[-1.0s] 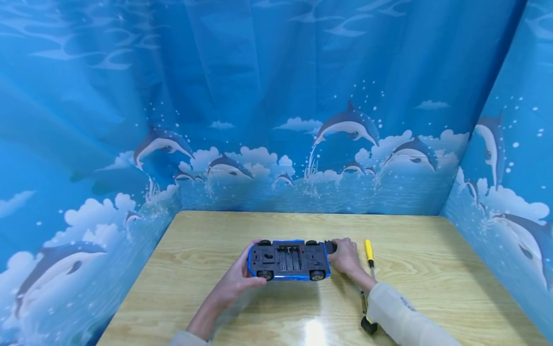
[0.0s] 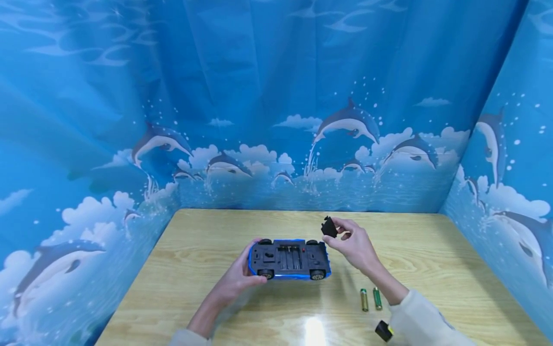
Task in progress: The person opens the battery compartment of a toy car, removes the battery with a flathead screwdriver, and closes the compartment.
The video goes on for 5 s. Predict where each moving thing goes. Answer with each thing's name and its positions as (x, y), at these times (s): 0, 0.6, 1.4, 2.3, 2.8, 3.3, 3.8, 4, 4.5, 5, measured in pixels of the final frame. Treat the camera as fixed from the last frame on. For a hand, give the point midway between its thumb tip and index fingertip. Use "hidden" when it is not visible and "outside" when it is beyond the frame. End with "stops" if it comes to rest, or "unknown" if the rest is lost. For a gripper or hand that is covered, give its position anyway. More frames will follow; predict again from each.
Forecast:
blue toy car: (289, 259) (293, 262) (296, 262) (296, 262) (298, 263) (299, 264) (300, 263) (300, 263) stops
black battery cover: (329, 228) (317, 245) (309, 255) (308, 256) (306, 260) (307, 262) (306, 261) stops
left hand: (262, 259) (267, 259) (272, 260) (271, 261) (273, 263) (276, 262) (275, 260) stops
right hand: (327, 228) (311, 241) (299, 253) (298, 256) stops

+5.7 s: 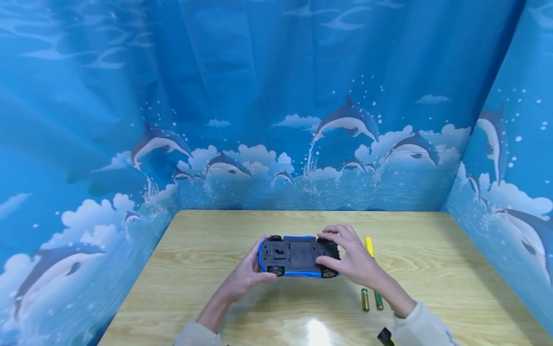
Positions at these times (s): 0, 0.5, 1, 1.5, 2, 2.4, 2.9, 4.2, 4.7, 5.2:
right hand: (316, 248) (333, 256) (333, 261) (333, 265) (334, 265) (334, 266) (336, 265) (337, 263) (339, 255) (340, 257)

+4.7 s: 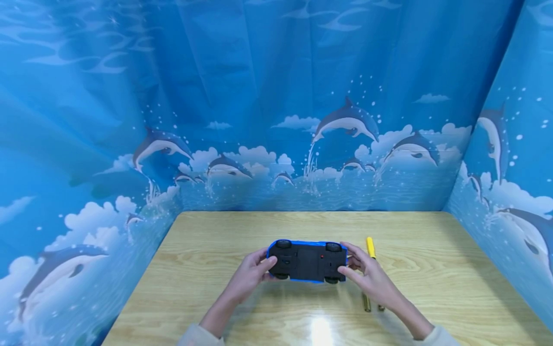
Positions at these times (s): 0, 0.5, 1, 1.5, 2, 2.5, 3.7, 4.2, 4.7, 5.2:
right hand: (339, 255) (340, 257) (341, 260) (342, 264) stops

